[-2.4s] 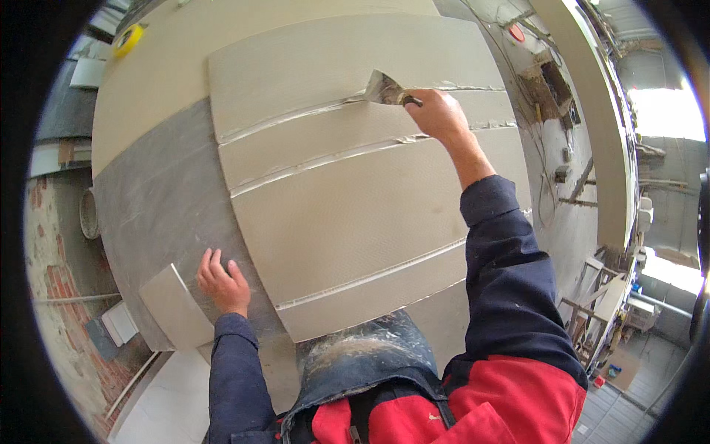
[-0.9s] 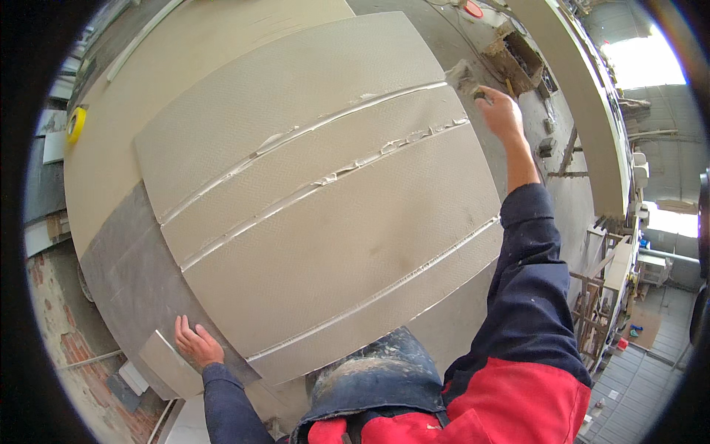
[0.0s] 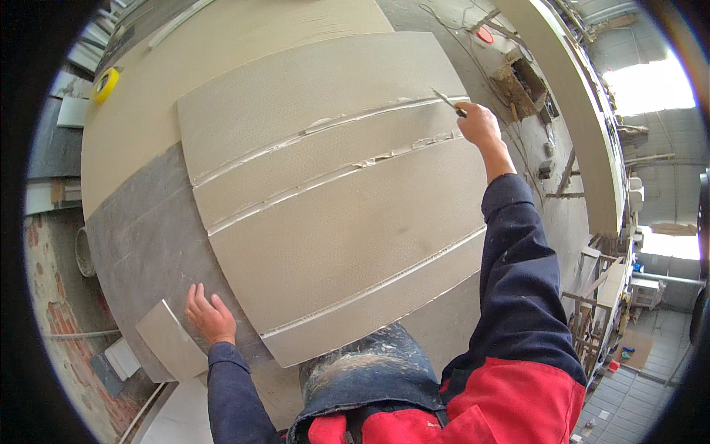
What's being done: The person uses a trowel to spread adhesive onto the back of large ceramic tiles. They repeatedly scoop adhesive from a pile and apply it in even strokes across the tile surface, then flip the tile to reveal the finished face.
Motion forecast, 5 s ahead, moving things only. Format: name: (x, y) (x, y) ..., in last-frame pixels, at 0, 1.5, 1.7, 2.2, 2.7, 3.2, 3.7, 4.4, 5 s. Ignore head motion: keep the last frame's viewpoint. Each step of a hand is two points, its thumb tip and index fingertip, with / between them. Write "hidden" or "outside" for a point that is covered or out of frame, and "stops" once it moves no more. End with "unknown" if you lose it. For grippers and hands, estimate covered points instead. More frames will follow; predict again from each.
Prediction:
putty knife with black and yellow handle: (453, 105) (329, 149) (338, 149) (341, 144) (336, 142) (304, 159) (301, 167) (219, 173) (446, 165)
left hand: (212, 297)/(199, 285) (221, 293)/(205, 281) stops
right hand: (460, 120)/(453, 106) (330, 153)/(332, 160) (337, 146)/(340, 155) (343, 145)/(346, 154) (338, 144)/(341, 153) (306, 159)/(310, 168) (310, 169)/(312, 174) (227, 207)/(234, 192) (442, 178)/(444, 167)

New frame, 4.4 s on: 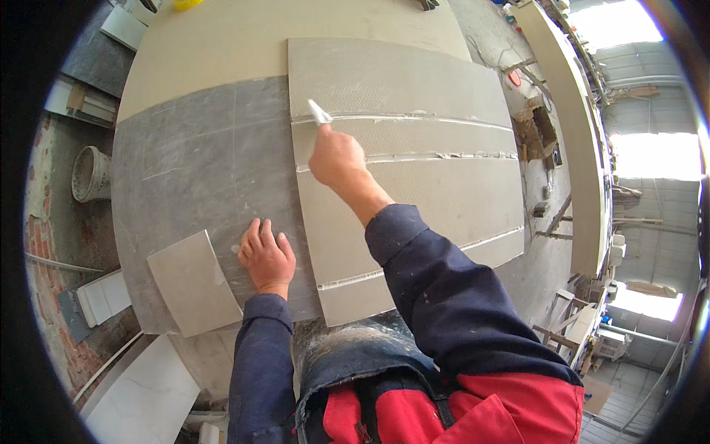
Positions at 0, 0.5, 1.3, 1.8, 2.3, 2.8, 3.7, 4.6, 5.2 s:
putty knife with black and yellow handle: (323, 120) (493, 176) (515, 163) (518, 163) (516, 164) (504, 164) (399, 171) (488, 172) (497, 169)
left hand: (280, 237)/(267, 222) (274, 235)/(262, 220) (259, 238)/(248, 223) (256, 238)/(244, 223) (256, 239)/(244, 223) (257, 238)/(245, 223) (268, 234)/(256, 219) (264, 235)/(253, 220) (258, 238)/(247, 221)
right hand: (323, 152)/(329, 142) (489, 184)/(490, 177) (513, 174)/(513, 169) (517, 174)/(517, 169) (515, 173)/(515, 168) (505, 177)/(501, 171) (398, 192)/(399, 182) (495, 188)/(490, 175) (509, 182)/(501, 174)

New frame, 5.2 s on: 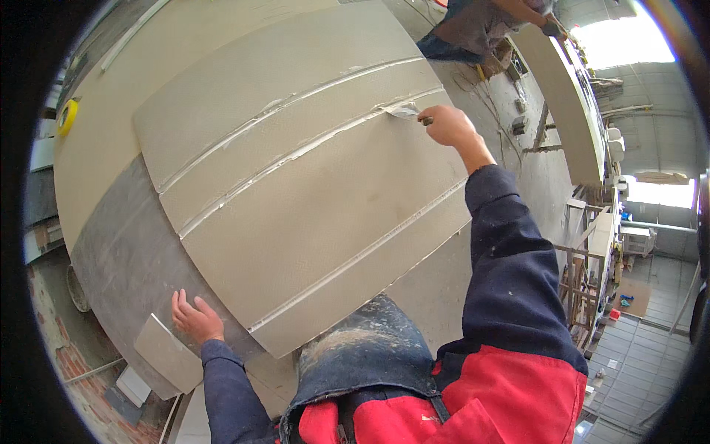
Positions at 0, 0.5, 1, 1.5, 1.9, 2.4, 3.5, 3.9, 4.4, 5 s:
putty knife with black and yellow handle: (415, 115) (443, 104) (376, 122) (282, 190) (259, 205) (248, 215) (306, 196) (315, 188) (477, 287) (516, 226)
left hand: (195, 299)/(180, 290) (193, 300)/(178, 291) (196, 300)/(181, 291) (203, 295)/(187, 286) (206, 292)/(188, 284) (206, 291)/(189, 283) (204, 291)/(187, 283) (203, 291)/(186, 283) (196, 286)/(183, 279) (240, 382)/(236, 379)
right hand: (436, 126)/(425, 118) (458, 116)/(447, 109) (402, 134)/(390, 124) (299, 210)/(295, 196) (275, 218)/(275, 208) (262, 233)/(264, 224) (316, 192)/(313, 199) (327, 188)/(323, 195) (472, 290)/(464, 292) (511, 232)/(509, 237)

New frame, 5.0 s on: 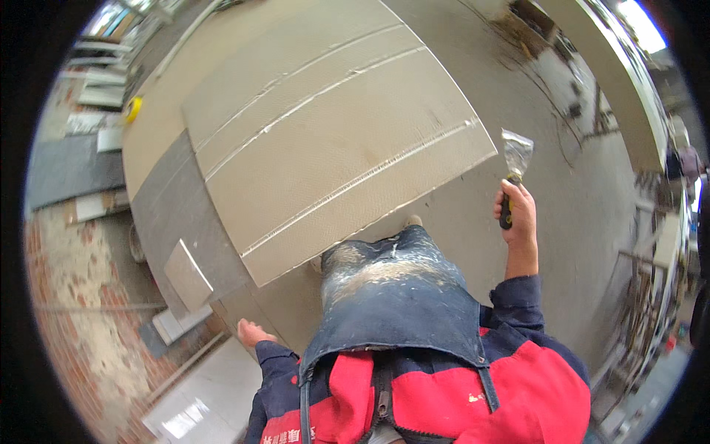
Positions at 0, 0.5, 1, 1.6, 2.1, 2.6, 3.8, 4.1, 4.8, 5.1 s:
putty knife with black and yellow handle: (514, 174) (536, 136) (569, 129) (587, 101) (542, 50) outside (324, 8) (318, 8) outside outside
large beige tile panel with folding seams: (327, 120) (327, 120) (327, 120) (325, 122) (340, 120) (338, 112) (321, 116) (319, 119) (324, 104) (324, 105)
left hand: (241, 315)/(243, 316) (315, 281)/(327, 274) (332, 241)/(342, 232) (319, 250)/(324, 238) (345, 235)/(344, 230) (359, 215)/(353, 216) (447, 189)/(437, 198) (451, 179)/(444, 190) (453, 159)/(438, 174) (451, 154)/(436, 170)
right hand: (507, 181)/(507, 188) (532, 146)/(532, 152) (566, 135)/(566, 141) (585, 107)/(585, 113) (542, 58)/(545, 62) outside/(510, 1) (341, 11)/(337, 9) (335, 13)/(332, 11) outside outside

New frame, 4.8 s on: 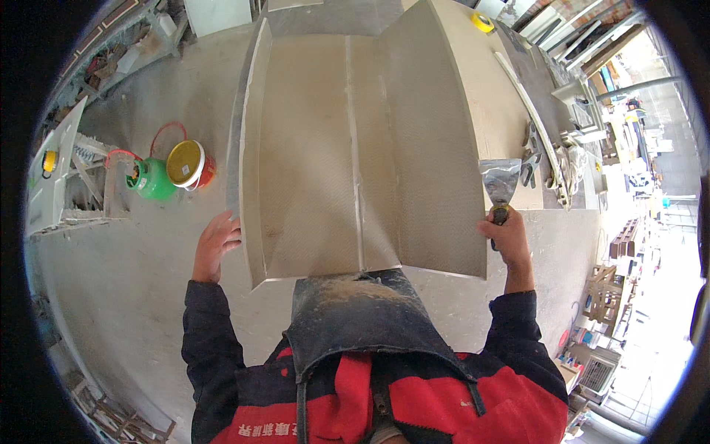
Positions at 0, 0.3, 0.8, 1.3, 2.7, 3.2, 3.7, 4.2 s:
putty knife with black and yellow handle: (500, 200) (486, 200) (484, 208) (485, 212) (505, 234) (489, 239) (483, 249) (491, 258)
large beige tile panel with folding seams: (355, 155) (350, 155) (351, 156) (352, 159) (346, 157) (337, 158) (337, 156) (338, 151)
left hand: (226, 222)/(231, 214) (230, 223)/(234, 213) (228, 221)/(235, 211) (229, 222)/(234, 209) (241, 195)/(251, 183) (232, 187)/(246, 178) (238, 195)/(250, 185) (238, 169)/(251, 163)
right hand: (480, 224)/(490, 222) (463, 227)/(476, 226) (456, 229)/(466, 233) (458, 232)/(465, 233) (477, 241)/(485, 240) (458, 246)/(470, 249) (453, 253)/(466, 255) (457, 258)/(474, 259)

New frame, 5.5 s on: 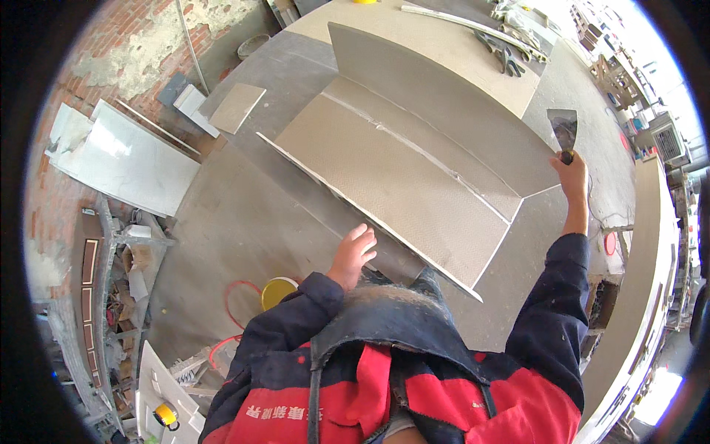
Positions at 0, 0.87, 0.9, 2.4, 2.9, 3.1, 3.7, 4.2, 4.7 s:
putty knife with black and yellow handle: (566, 144) (459, 134) (432, 134) (235, 115) hidden hidden hidden hidden hidden
large beige tile panel with folding seams: (410, 155) (407, 157) (407, 157) (407, 157) (407, 157) (407, 157) (407, 157) (421, 170) (423, 167)
left hand: (368, 234)/(365, 227) (378, 176)/(391, 169) (376, 174)/(390, 165) (240, 126)/(235, 120) (251, 115)/(248, 104) (266, 120)/(264, 107) (372, 38)/(368, 58) (424, 48)/(415, 67) (425, 56)/(417, 67)
right hand: (553, 159)/(560, 157) (439, 156)/(452, 149) (418, 157)/(433, 140) (421, 230)/(440, 221) (487, 341)/(492, 336) (484, 344)/(487, 338) (501, 323)/(505, 316) (461, 280)/(463, 273) (458, 285)/(461, 279)

